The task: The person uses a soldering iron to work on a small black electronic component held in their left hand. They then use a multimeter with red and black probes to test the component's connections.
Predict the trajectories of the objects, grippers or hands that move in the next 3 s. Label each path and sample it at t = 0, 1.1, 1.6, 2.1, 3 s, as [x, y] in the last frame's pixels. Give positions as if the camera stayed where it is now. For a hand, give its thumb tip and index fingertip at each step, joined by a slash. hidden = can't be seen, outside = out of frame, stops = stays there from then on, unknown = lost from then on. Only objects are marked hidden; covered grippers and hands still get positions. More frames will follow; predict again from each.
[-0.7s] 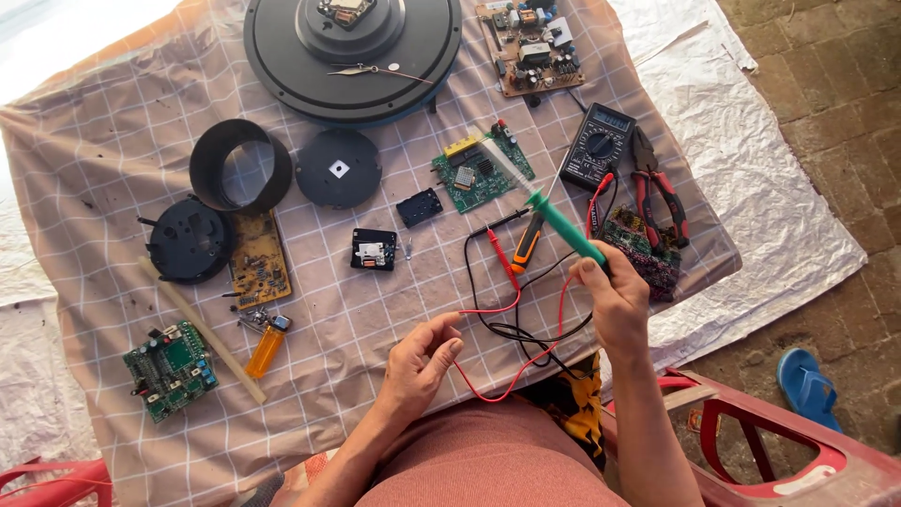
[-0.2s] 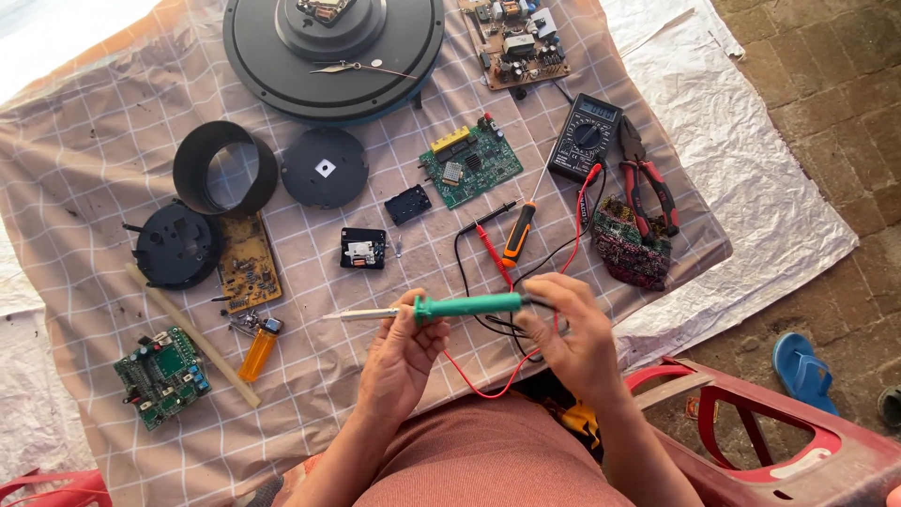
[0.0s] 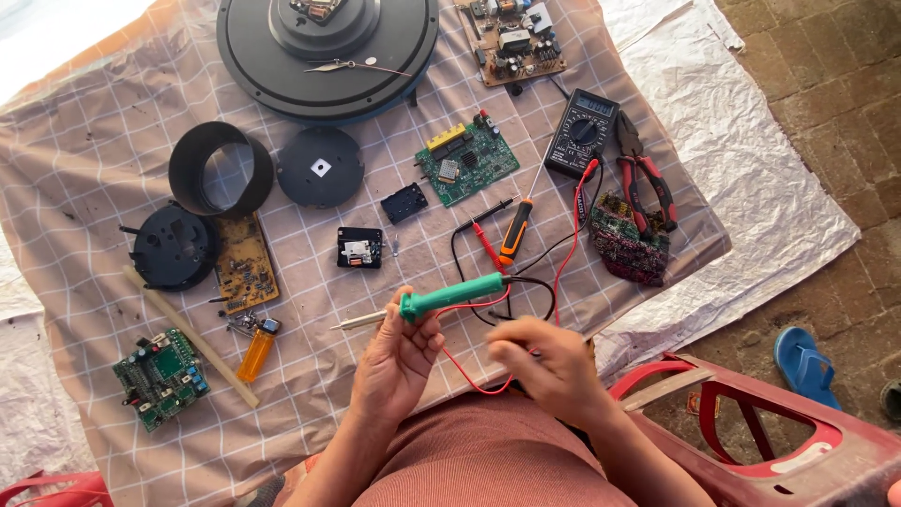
green-handled soldering iron: [422, 303] [691, 153] [581, 100] [562, 113] [553, 110]
red multimeter probe with lead: [493, 253] [509, 266] stops
left hand: [396, 312]/[409, 292] [353, 430]/[358, 417] unknown
right hand: [497, 350]/[492, 336] [685, 125]/[671, 123] [577, 75]/[571, 80] [548, 91]/[550, 89] [538, 90]/[538, 90]

